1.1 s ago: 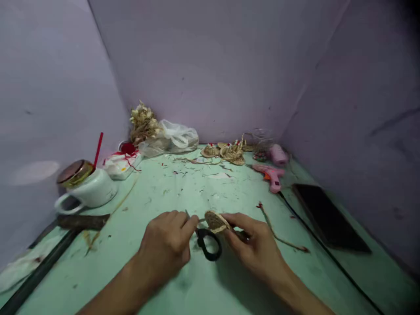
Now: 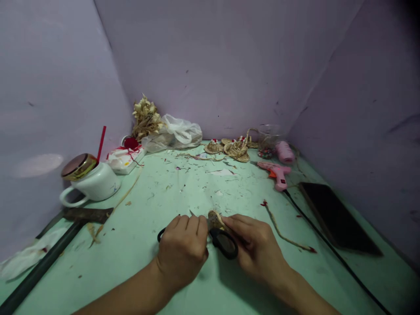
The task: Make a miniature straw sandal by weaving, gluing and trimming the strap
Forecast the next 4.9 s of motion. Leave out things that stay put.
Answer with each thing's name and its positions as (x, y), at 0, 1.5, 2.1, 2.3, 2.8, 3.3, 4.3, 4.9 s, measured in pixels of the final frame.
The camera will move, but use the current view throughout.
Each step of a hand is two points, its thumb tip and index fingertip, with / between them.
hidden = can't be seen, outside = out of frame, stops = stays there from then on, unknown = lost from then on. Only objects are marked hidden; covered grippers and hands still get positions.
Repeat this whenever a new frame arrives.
black-handled scissors: (205, 231) (167, 197) stops
miniature woven straw sandal: (219, 223) (217, 243) (218, 261) (217, 261) (213, 266) (218, 266) (210, 245) (228, 249)
braided straw strap with red ends: (281, 235) (281, 235) (281, 235) (281, 235) (281, 235) (281, 235) (271, 209) (247, 257)
left hand: (195, 230)/(203, 228) (160, 200)/(169, 189) (224, 236)/(217, 235) (223, 231)/(218, 233) (214, 233)/(216, 236) (220, 235)/(219, 234) (204, 218)/(202, 215) (223, 225)/(217, 223)
right hand: (227, 235)/(213, 227) (214, 232)/(217, 225) (222, 231)/(223, 236) (224, 234)/(224, 236) (224, 238)/(219, 238) (222, 236)/(222, 239) (268, 197)/(270, 206) (228, 228)/(230, 234)

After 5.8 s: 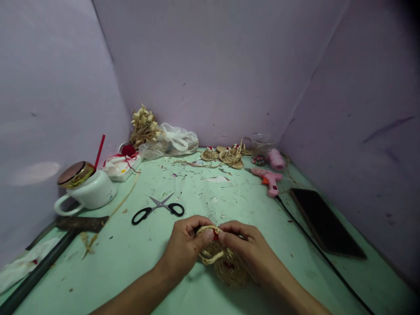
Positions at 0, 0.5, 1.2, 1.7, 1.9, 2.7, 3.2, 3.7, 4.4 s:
black-handled scissors: (159, 206) (159, 206) (159, 206) (159, 206) (159, 206) (159, 206) (159, 206) (161, 205) (149, 182)
miniature woven straw sandal: (223, 257) (221, 233) (222, 228) (216, 251) (217, 255) (218, 262) (219, 267) (222, 252) (224, 252)
braided straw strap with red ends: (226, 249) (236, 248) (233, 237) (198, 217) (193, 234) (197, 245) (202, 241) (199, 245) (200, 250)
left hand: (220, 232)/(217, 234) (240, 282)/(224, 278) (242, 283)/(245, 276) (189, 220)/(192, 221) (203, 229)/(202, 239) (208, 237)/(207, 246) (206, 238)/(208, 249) (149, 201)/(150, 204) (155, 190)/(150, 181)
right hand: (217, 234)/(214, 235) (229, 214)/(224, 229) (227, 219)/(226, 229) (217, 229)/(210, 224) (215, 234)/(213, 232) (214, 236)/(216, 240) (212, 241)/(213, 240) (220, 228)/(221, 231) (219, 230)/(219, 233)

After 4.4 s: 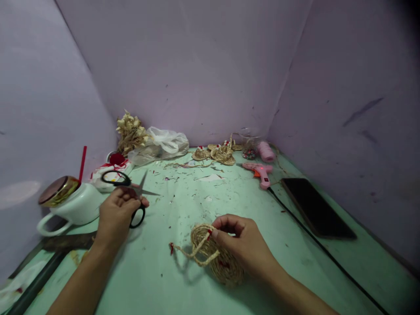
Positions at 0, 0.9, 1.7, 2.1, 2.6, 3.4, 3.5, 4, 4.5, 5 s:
black-handled scissors: (136, 191) hidden (182, 243) (187, 245) (185, 245) (195, 247) (197, 245) (200, 244) (200, 234) (208, 243)
miniature woven straw sandal: (217, 254) (218, 255) (220, 255) (222, 257) (222, 257) (227, 264) (227, 264) (225, 268) (217, 261) (225, 269)
braided straw strap with red ends: (192, 255) (196, 257) (199, 247) (201, 243) (199, 244) (207, 239) (208, 238) (207, 235) (191, 233) (174, 231)
right hand: (211, 231)/(211, 234) (209, 235)/(209, 236) (211, 234)/(211, 234) (211, 232)/(212, 232) (212, 231)/(212, 232) (216, 237)/(217, 235) (218, 237)/(219, 234) (219, 238)/(220, 239) (223, 243)/(225, 248) (219, 236)/(225, 239)

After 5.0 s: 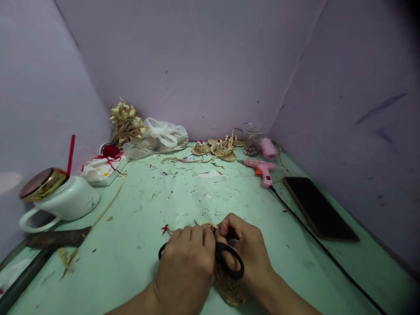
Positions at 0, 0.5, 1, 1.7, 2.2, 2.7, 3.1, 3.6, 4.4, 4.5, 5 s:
black-handled scissors: (209, 245) (179, 229) (161, 204) (161, 204) (161, 204) (161, 204) (161, 206) (159, 206) (181, 249) (183, 250) (184, 245)
miniature woven straw sandal: (226, 273) (223, 255) (224, 260) (224, 263) (220, 274) (220, 270) stops
braided straw strap with red ends: (172, 231) (182, 266) (182, 266) (192, 262) (180, 268) (196, 286) (197, 287) (199, 282) (200, 284) (200, 284) (187, 283)
left hand: (201, 245)/(209, 233) (180, 231)/(193, 222) (155, 206)/(168, 198) (186, 256)/(191, 266) (197, 246)/(202, 255) (181, 224)/(183, 231) (153, 208)/(160, 206) (157, 207)/(155, 201) (181, 246)/(190, 245) (184, 247)/(191, 246) (183, 243)/(189, 242)
right hand: (220, 237)/(226, 241) (217, 231)/(231, 227) (215, 234)/(220, 228) (216, 238)/(220, 226) (209, 246)/(212, 232) (210, 243)/(217, 234) (212, 242)/(215, 232) stops

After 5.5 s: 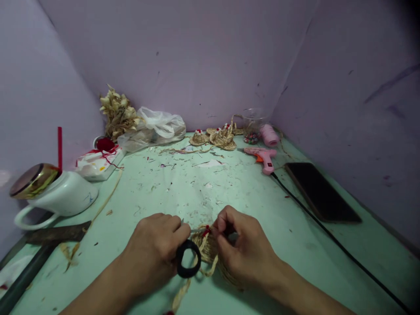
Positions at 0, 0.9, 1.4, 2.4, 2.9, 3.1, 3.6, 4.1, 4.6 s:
black-handled scissors: (186, 243) (201, 250) (189, 242) (198, 245) (192, 242) (192, 245) (190, 241) stops
miniature woven straw sandal: (215, 254) (228, 270) (225, 256) (228, 264) (225, 244) (220, 240) (218, 236) (218, 236) (215, 234)
braided straw strap with red ends: (187, 280) (201, 272) (209, 266) (195, 269) (192, 272) (196, 266) (204, 260) (193, 263) (191, 270)
left hand: (180, 239)/(183, 243) (189, 256)/(196, 247) (182, 241)/(188, 242) (189, 254)/(194, 247) (184, 245)/(193, 236) (190, 247)/(195, 233) (183, 247)/(194, 233) (187, 243)/(194, 231) (186, 248)/(194, 231)
right hand: (218, 234)/(221, 236) (214, 227)/(223, 226) (213, 225)/(228, 217) (218, 232)/(217, 221) (230, 239)/(219, 217) (223, 232)/(213, 212) (220, 226)/(212, 221) (218, 228)/(213, 226) (219, 227)/(214, 226)

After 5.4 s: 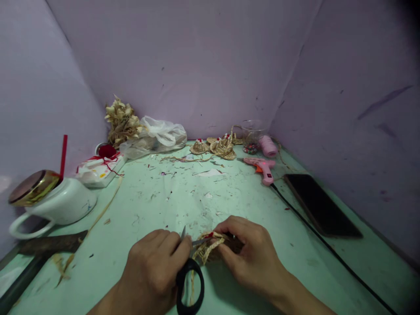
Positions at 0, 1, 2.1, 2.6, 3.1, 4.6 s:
black-handled scissors: (187, 255) (203, 257) (188, 257) (195, 255) (202, 254) (184, 256)
braided straw strap with red ends: (193, 277) (207, 242) (198, 276) (202, 285) (205, 242) (202, 280)
left hand: (183, 258)/(194, 246) (188, 259)/(198, 255) (185, 259)/(193, 250) (191, 258)/(192, 260) (190, 259)/(198, 261) (184, 257)/(190, 252)
right hand: (221, 243)/(213, 239) (220, 241)/(217, 243) (217, 240)/(214, 241) (217, 239)/(216, 241) (218, 240)/(217, 243) (211, 235)/(215, 239)

